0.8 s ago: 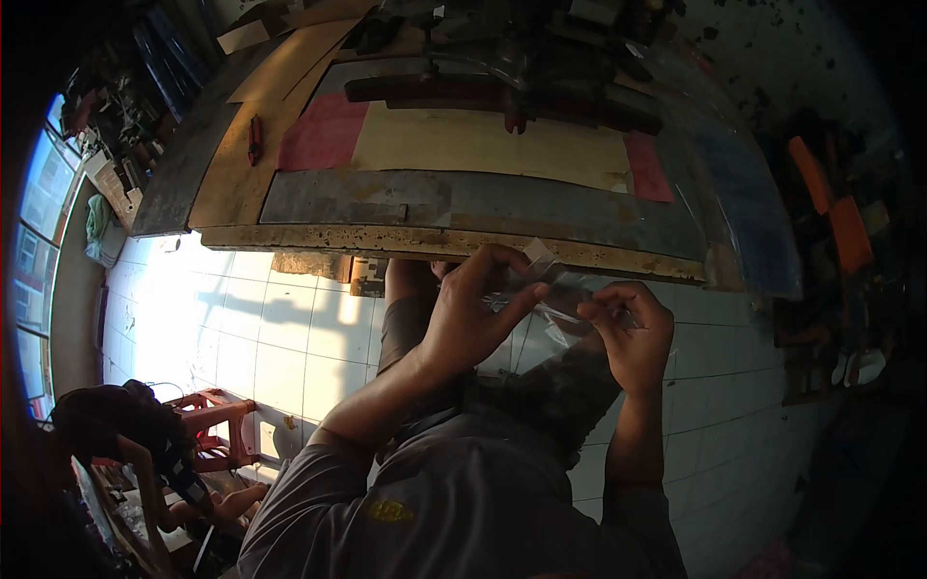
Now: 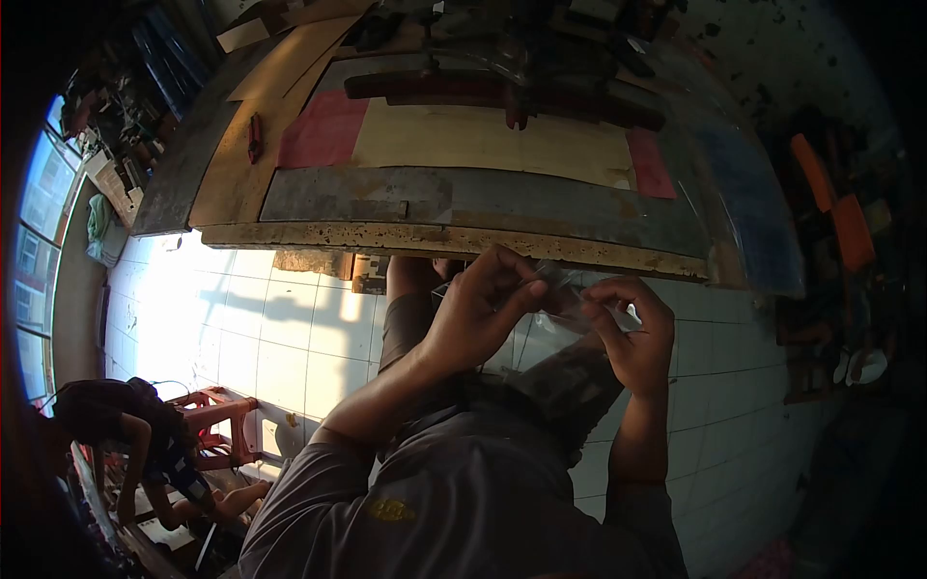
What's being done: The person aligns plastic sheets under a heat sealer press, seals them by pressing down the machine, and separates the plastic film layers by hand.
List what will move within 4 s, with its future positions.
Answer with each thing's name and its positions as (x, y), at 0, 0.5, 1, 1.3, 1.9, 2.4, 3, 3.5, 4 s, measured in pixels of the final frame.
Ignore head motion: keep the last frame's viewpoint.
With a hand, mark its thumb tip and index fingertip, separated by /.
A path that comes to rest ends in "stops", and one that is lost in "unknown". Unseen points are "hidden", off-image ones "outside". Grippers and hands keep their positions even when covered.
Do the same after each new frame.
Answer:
left hand: (536, 289)/(527, 276) (535, 290)/(543, 272) (538, 289)/(544, 274) (540, 286)/(546, 274) (543, 289)/(545, 282) (548, 290)/(540, 289) (550, 296)/(546, 296) (551, 297)/(549, 295) (483, 248)/(484, 245)
right hand: (586, 306)/(595, 294) (584, 310)/(593, 298) (585, 311)/(592, 297) (581, 309)/(588, 292) (571, 302)/(577, 289) (567, 303)/(573, 297) (577, 297)/(577, 286) (572, 294)/(579, 275) (610, 315)/(629, 278)

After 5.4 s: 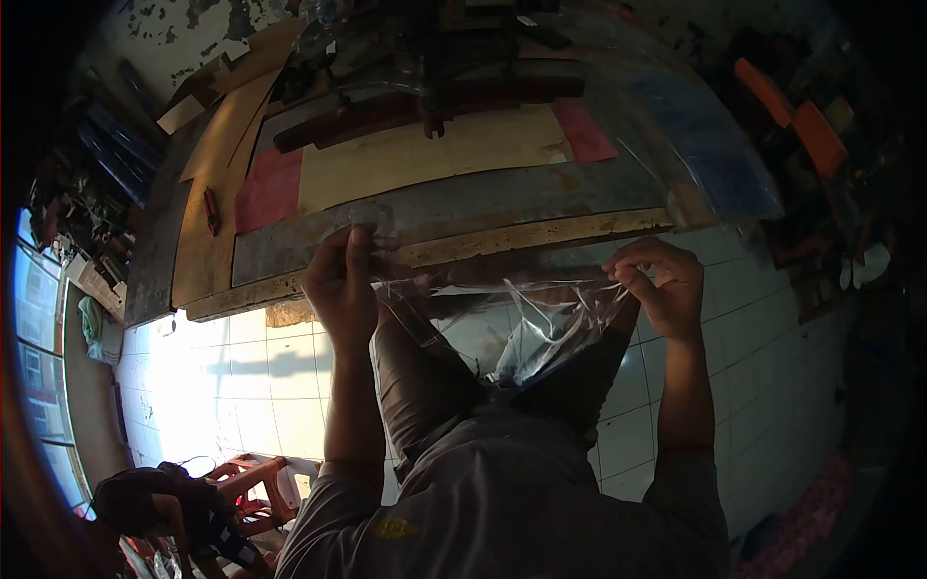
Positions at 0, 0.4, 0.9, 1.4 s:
right hand: (618, 272)/(618, 265) (632, 260)/(629, 253) (633, 247)/(631, 235) (628, 229)/(623, 228)

